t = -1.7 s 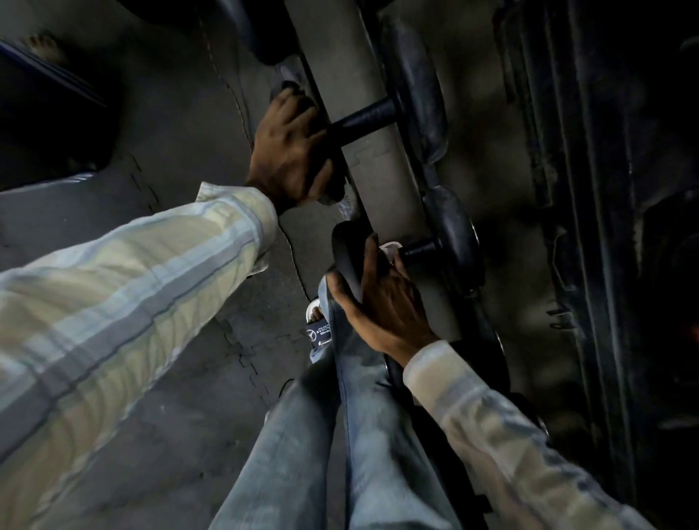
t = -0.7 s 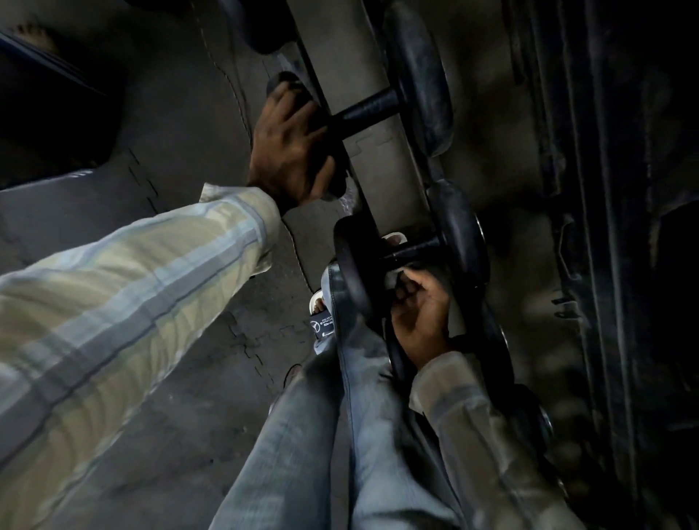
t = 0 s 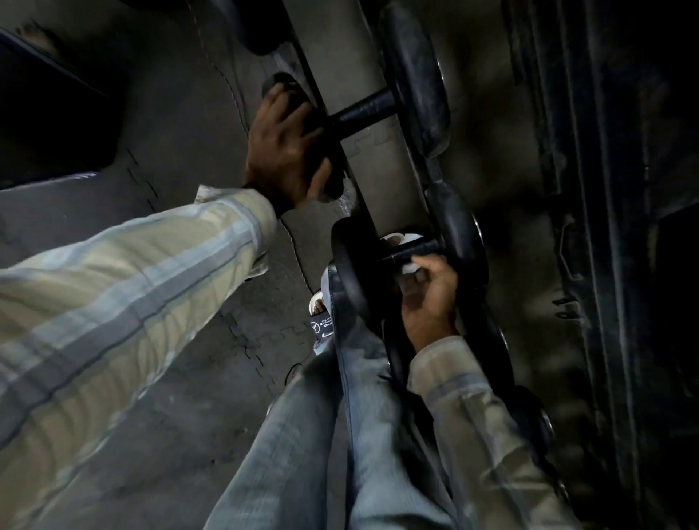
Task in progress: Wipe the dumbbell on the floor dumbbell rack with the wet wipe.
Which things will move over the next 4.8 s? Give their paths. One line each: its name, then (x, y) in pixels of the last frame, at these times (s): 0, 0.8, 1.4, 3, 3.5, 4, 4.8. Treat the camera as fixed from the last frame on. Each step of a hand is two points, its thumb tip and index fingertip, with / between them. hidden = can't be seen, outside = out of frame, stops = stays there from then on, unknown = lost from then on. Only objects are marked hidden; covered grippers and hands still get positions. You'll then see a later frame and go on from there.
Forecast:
white wet wipe: (411, 254) (424, 242) (415, 241) hidden hidden (406, 275) (332, 50)
right hand: (402, 261)/(413, 250) (352, 259)/(403, 242) (345, 274)/(398, 253) unknown

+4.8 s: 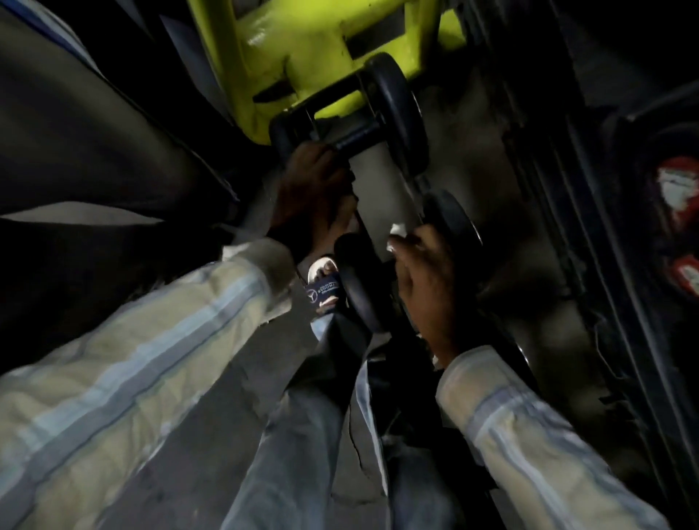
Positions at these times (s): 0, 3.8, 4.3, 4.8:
white wet wipe: (396, 234) hidden (406, 253) (430, 239)

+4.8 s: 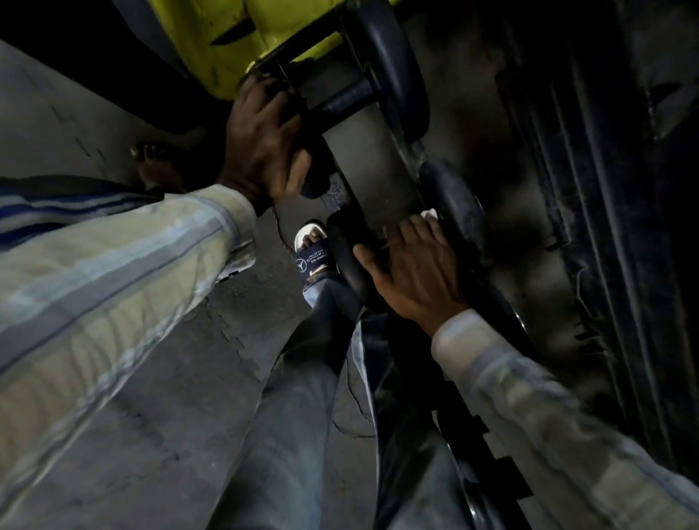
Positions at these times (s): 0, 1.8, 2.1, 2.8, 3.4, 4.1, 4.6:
white wet wipe: (429, 215) hidden (426, 232) (385, 150) (344, 67) (316, 82) (295, 79)

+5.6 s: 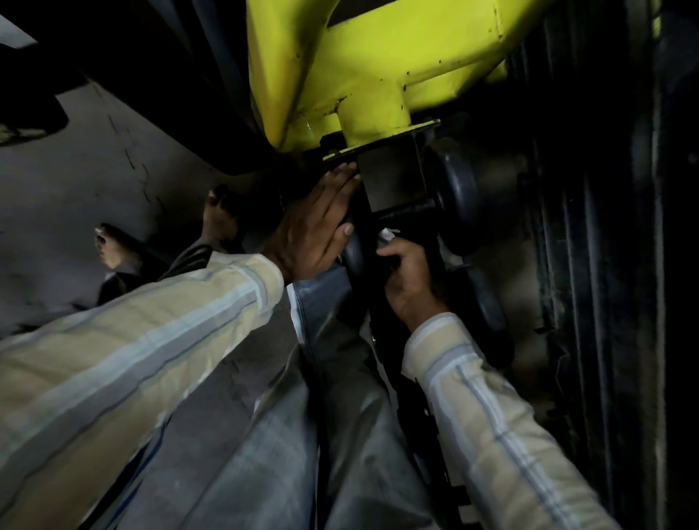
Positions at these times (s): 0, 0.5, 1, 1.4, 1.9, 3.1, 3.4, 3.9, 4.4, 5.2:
white wet wipe: (388, 235) (406, 220) (425, 211) (422, 208) (416, 204) (399, 206) (400, 210) (406, 200) (414, 201) (399, 234)
left hand: (351, 219)/(355, 177) (352, 217)/(355, 181) (351, 218)/(354, 182) (355, 216)/(353, 180) (351, 217)/(354, 179) (354, 213)/(356, 178) (354, 213)/(355, 180) (351, 217)/(356, 181) (352, 215)/(357, 179) (361, 211)/(350, 208)
right hand: (377, 246)/(364, 235) (390, 251)/(404, 226) (399, 231)/(411, 204) (377, 200)/(397, 199) (361, 239)/(418, 206) (375, 234)/(389, 208) (389, 208)/(394, 206) (406, 216)/(408, 195) (423, 211)/(418, 192) (410, 232)/(403, 226)

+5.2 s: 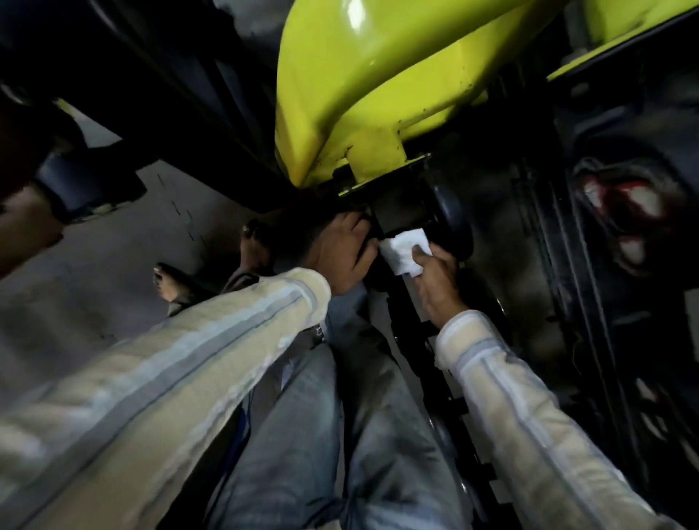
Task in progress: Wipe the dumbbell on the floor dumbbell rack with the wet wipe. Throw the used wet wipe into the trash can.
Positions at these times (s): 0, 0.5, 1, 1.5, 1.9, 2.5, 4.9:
white wet wipe: (405, 250) (511, 434) outside outside outside outside hidden
left hand: (374, 238)/(365, 236) (457, 459)/(424, 427) outside outside outside outside outside
right hand: (413, 248)/(408, 244) (508, 430)/(530, 426) outside outside outside outside unknown

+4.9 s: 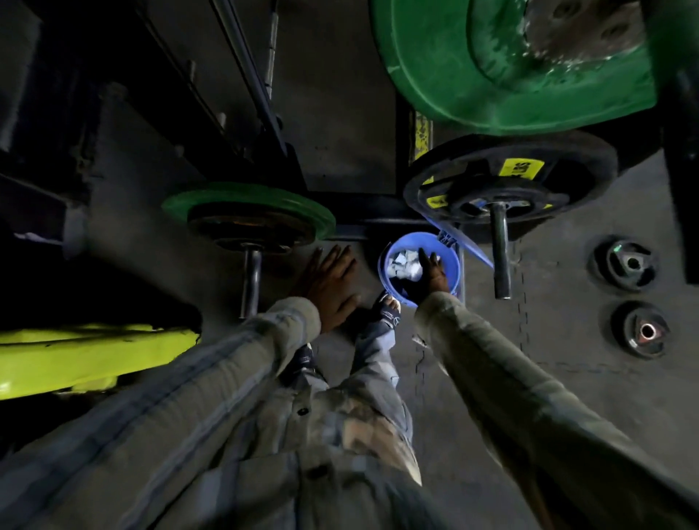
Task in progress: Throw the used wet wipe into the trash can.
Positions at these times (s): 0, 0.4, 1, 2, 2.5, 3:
left hand: (354, 302)/(349, 272) (331, 310)/(327, 277) (163, 330)/(147, 307) outside outside outside

